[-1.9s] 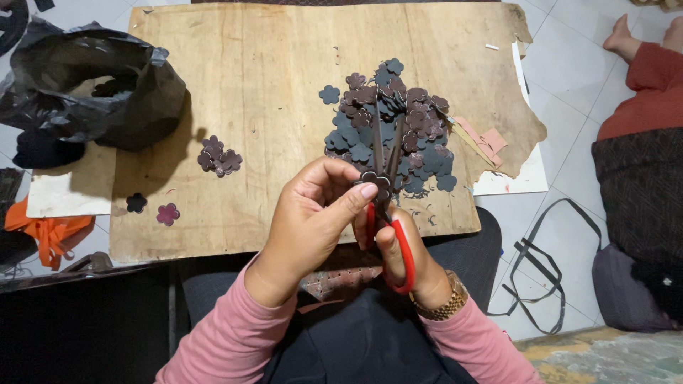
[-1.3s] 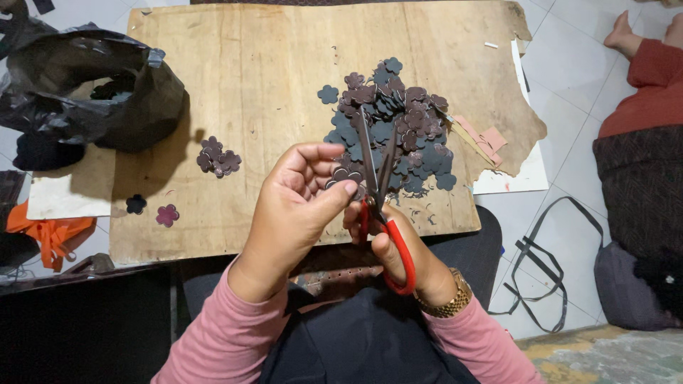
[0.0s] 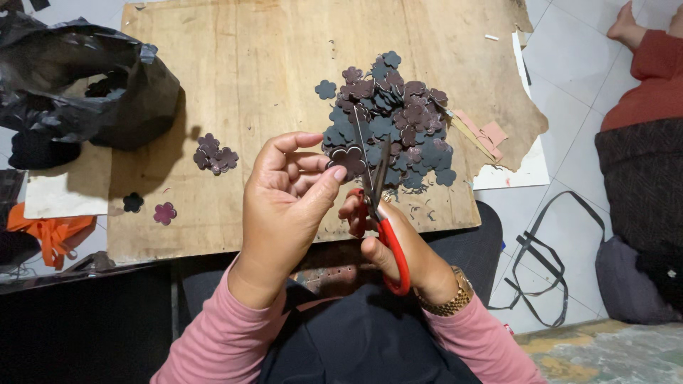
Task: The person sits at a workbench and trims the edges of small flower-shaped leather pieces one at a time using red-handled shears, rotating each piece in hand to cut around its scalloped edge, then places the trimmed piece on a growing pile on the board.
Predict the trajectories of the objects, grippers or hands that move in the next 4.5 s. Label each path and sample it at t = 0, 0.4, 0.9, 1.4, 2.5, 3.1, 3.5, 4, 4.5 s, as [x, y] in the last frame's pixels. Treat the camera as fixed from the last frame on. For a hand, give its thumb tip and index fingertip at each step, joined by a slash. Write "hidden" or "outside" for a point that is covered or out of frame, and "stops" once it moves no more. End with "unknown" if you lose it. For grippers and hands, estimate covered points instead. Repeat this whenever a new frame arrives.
red-handled shears: [374, 205] [368, 207] [370, 208] [368, 206] [364, 203] stops
left hand: [339, 173]/[318, 137] [348, 181]/[326, 141] [349, 181]/[326, 144] [347, 179]/[322, 144] [343, 171]/[345, 170] [333, 184]/[332, 187] [333, 183]/[332, 188] [340, 184]/[340, 185] [337, 172]/[332, 169]
right hand: [366, 250]/[345, 200] [367, 254]/[338, 206] [375, 253]/[339, 217] [378, 249]/[349, 226] [378, 250]/[348, 233] [374, 256]/[351, 239] [376, 253]/[359, 243] [373, 255]/[353, 239] [373, 251]/[351, 233]

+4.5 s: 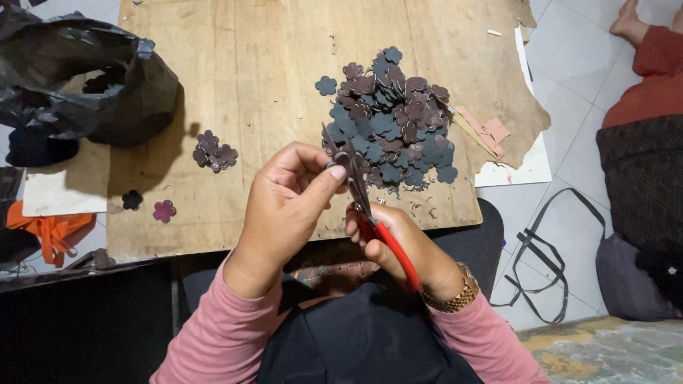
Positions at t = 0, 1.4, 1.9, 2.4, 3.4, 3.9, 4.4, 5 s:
red-handled shears: [362, 202] [401, 127] [414, 159] [385, 164] [352, 199] [352, 198] [389, 180] [448, 178]
dark brown leather flower piece: [344, 164] [315, 148] [339, 164] [324, 151] [331, 168] [332, 168] [344, 175] [349, 170]
left hand: [339, 170]/[333, 167] [304, 158]/[300, 152] [330, 173]/[325, 164] [318, 160]/[311, 149] [328, 178]/[314, 158] [331, 179]/[321, 163] [335, 182]/[327, 174] [342, 171]/[342, 164]
right hand: [375, 250]/[353, 230] [347, 148]/[336, 158] [364, 165]/[362, 166] [354, 192]/[354, 187] [346, 241]/[331, 209] [353, 235]/[337, 216] [372, 201]/[348, 193] [400, 181]/[392, 189]

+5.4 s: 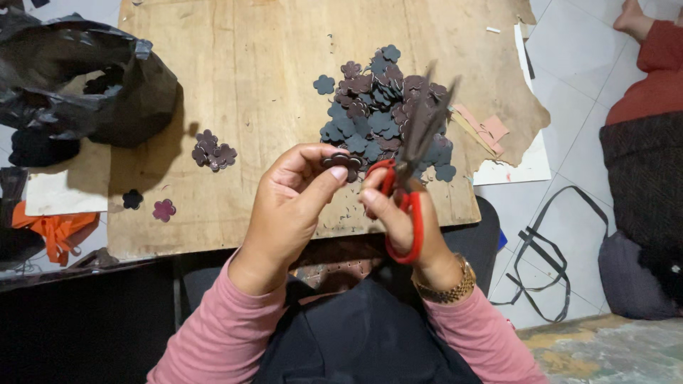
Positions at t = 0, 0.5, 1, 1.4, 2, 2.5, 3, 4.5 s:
red-handled shears: [403, 171] [357, 203] [350, 205] [354, 201] [345, 214] [342, 214] [342, 208] [344, 205]
dark brown leather flower piece: [343, 164] [340, 162] [336, 168] [339, 168] [330, 180] [327, 180] [326, 175] [326, 171]
left hand: [340, 170]/[342, 154] [329, 173]/[323, 162] [327, 179]/[312, 153] [332, 181]/[316, 146] [318, 191]/[287, 126] [315, 192]/[286, 128] [320, 190]/[293, 131] [320, 184]/[296, 143]
right hand: [366, 195]/[368, 195] [338, 248]/[332, 201] [329, 250]/[321, 202] [336, 247]/[327, 211] [343, 261]/[325, 223] [348, 255]/[325, 227] [345, 249]/[330, 235] [351, 251]/[341, 234]

